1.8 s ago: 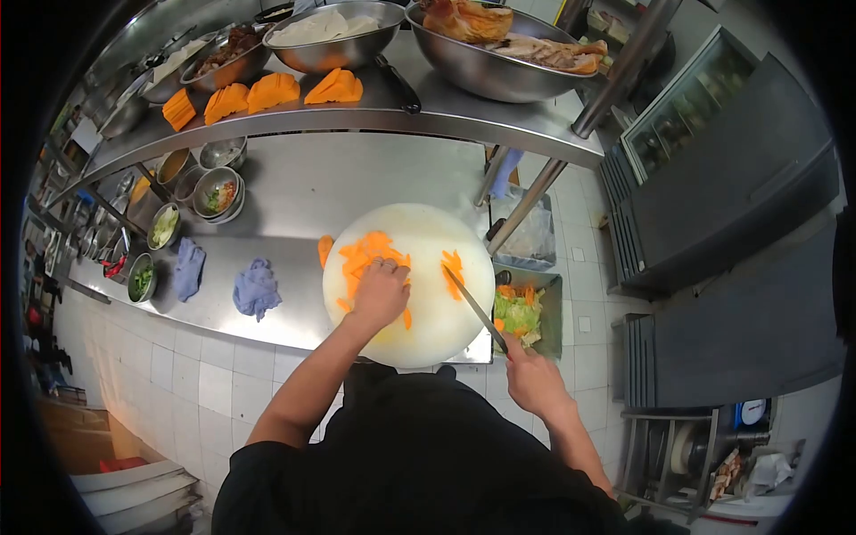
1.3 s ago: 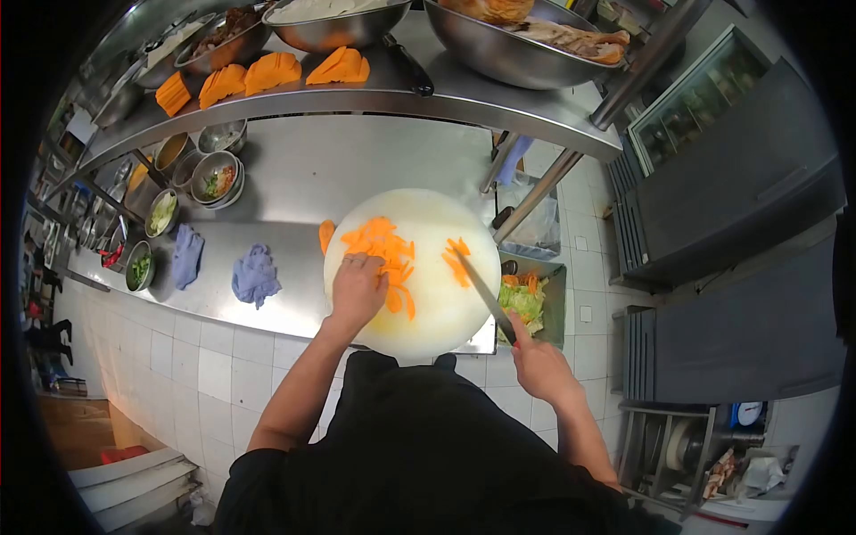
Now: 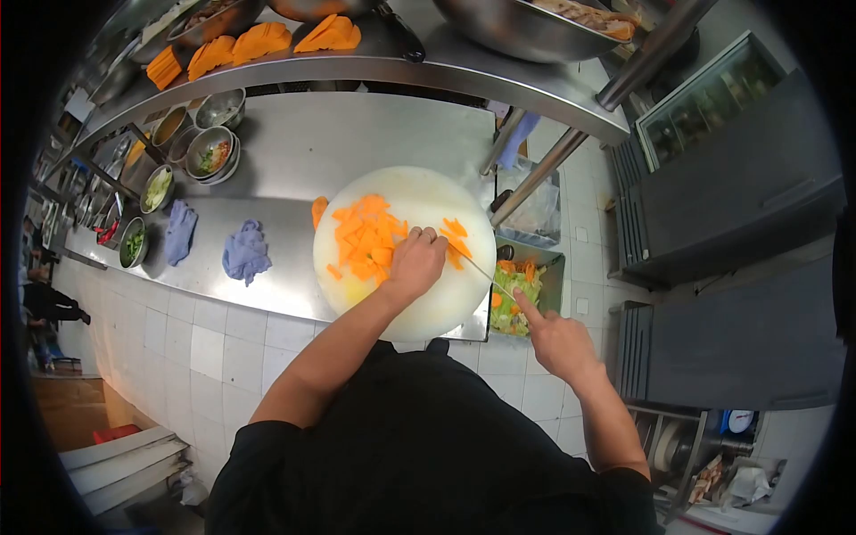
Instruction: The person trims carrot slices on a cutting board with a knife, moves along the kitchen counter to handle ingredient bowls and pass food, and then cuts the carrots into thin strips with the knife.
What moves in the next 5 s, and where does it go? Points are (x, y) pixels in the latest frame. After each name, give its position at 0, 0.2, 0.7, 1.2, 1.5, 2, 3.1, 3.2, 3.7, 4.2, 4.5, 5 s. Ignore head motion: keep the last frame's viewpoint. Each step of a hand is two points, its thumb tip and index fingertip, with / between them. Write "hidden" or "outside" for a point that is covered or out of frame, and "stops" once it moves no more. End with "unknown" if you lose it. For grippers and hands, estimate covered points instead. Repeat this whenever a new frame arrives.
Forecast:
kitchen knife with red and black handle: (490, 278) (488, 281) (484, 280) (462, 309) (475, 286) (477, 295) (467, 299) (470, 300) (465, 301) stops
left hand: (439, 247)/(438, 246) (439, 246)/(438, 246) (437, 246)/(440, 244) (380, 258)/(377, 238) (382, 259)/(380, 243) (435, 269)/(431, 260) (440, 276)/(442, 274) (439, 275)/(440, 275) (437, 277)/(439, 275) stops
right hand: (546, 331)/(523, 289) (533, 329)/(517, 290) (530, 324)/(515, 289) (500, 349)/(490, 309) (508, 333)/(505, 292) (503, 343)/(503, 304) (499, 346)/(502, 341) (502, 346)/(505, 340) (497, 350)/(500, 343) stops

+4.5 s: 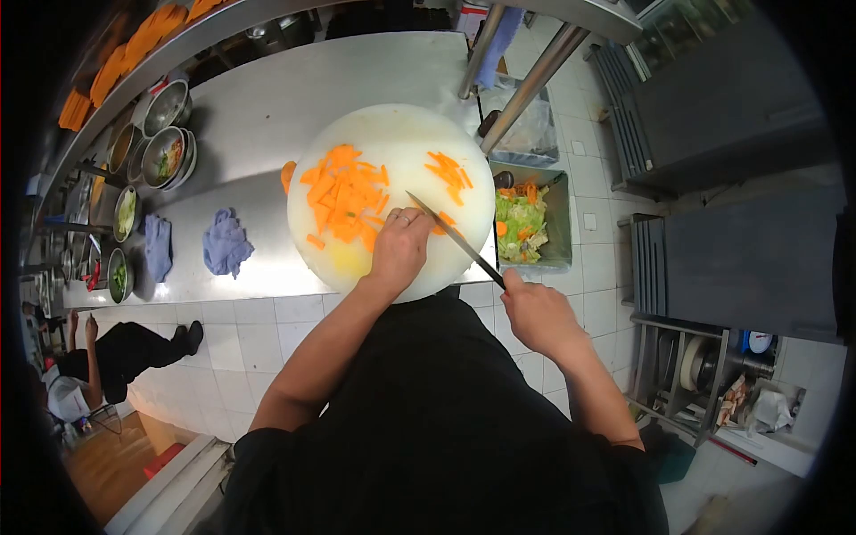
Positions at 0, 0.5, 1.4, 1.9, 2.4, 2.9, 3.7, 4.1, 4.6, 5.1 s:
kitchen knife with red and black handle: (465, 246) (462, 246) (480, 218) (472, 230) (453, 240) (476, 218) (469, 214) (468, 212) (461, 218) (472, 234)
curved carrot slice: hidden hidden (416, 191) (405, 164) (395, 139) (424, 208) (430, 201) (446, 235) (433, 240) (442, 222)
left hand: (422, 225)/(429, 223) (423, 225)/(428, 223) (413, 193)/(407, 194) (419, 204)/(414, 180) (382, 149)/(388, 143) (400, 205)/(406, 195) (416, 201)/(414, 179) (433, 230)/(429, 225) (420, 232)/(423, 228) (426, 209)/(429, 207)
right hand: (507, 295)/(513, 287) (505, 292)/(512, 285) (518, 271)/(525, 265) (508, 280)/(518, 273) (500, 285)/(506, 278) (522, 270)/(526, 264) (533, 270)/(529, 257) (528, 269)/(524, 256) (495, 263)/(502, 252) (525, 289)/(524, 275)

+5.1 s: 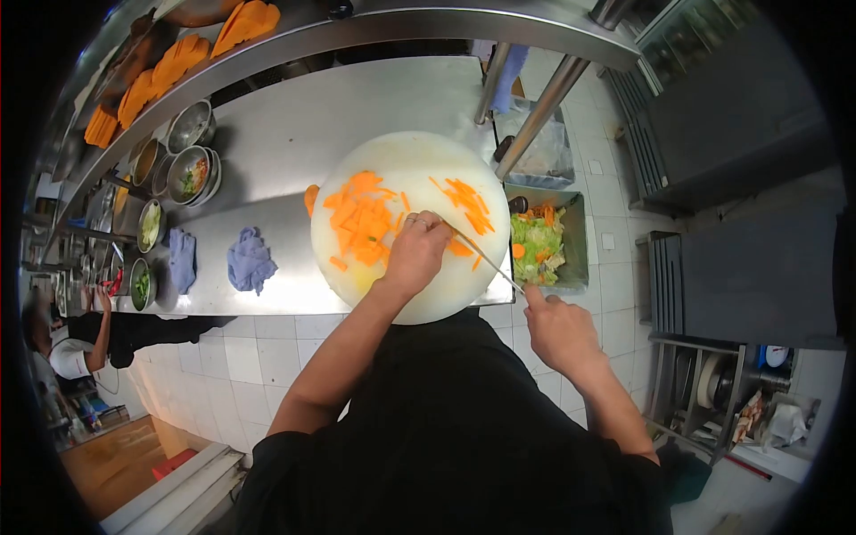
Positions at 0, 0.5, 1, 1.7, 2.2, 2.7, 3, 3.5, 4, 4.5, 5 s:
kitchen knife with red and black handle: (487, 259) (481, 262) (474, 259) (476, 251) (478, 256) (475, 255) (473, 256) (466, 274) (476, 266) (482, 266) (472, 266)
carrot slice: hidden hidden hidden hidden hidden hidden hidden (391, 263) (391, 263) (451, 254) (450, 257)
left hand: (444, 235)/(447, 233) (441, 237)/(443, 236) (438, 238)/(442, 236) (431, 233)/(433, 231) (444, 235)/(445, 236) (442, 237)/(444, 237) (441, 238)/(442, 237) (381, 235)/(376, 223) (376, 219)/(374, 207) (444, 250)/(444, 244) (442, 251)/(444, 249)
right hand: (537, 312)/(536, 298) (536, 315)/(532, 301) (513, 309)/(522, 300) (512, 297)/(520, 289) (518, 304)/(525, 297) (523, 307)/(521, 296) (515, 307)/(519, 299) (504, 318)/(514, 312) (511, 316)/(520, 308) (522, 320)/(528, 311) (516, 315)/(517, 306)

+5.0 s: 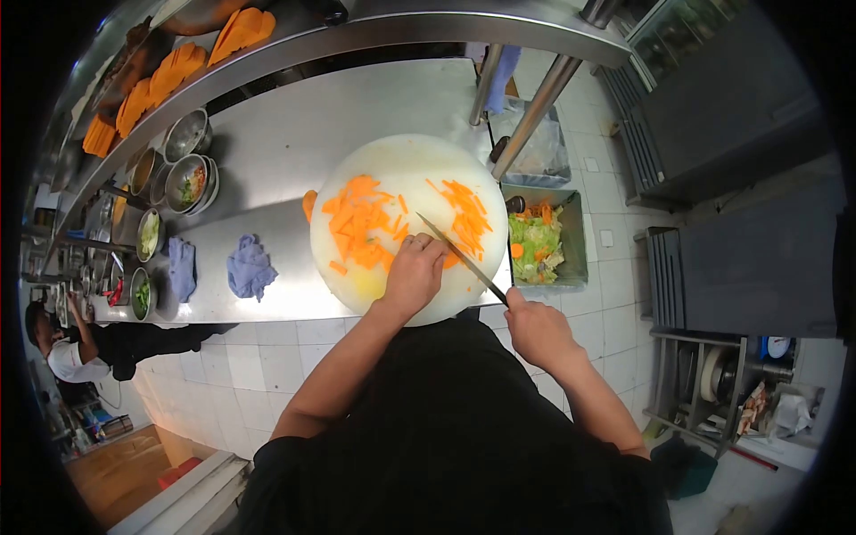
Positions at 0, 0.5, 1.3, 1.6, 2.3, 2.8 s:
kitchen knife with red and black handle: (471, 266) (466, 267) (462, 273) (457, 271) stops
left hand: (441, 252)/(442, 250) (438, 253)/(439, 253) (428, 260)/(433, 255) stops
right hand: (517, 314)/(517, 305) (499, 314)/(508, 307) (496, 320)/(504, 314) (487, 318)/(496, 312) stops

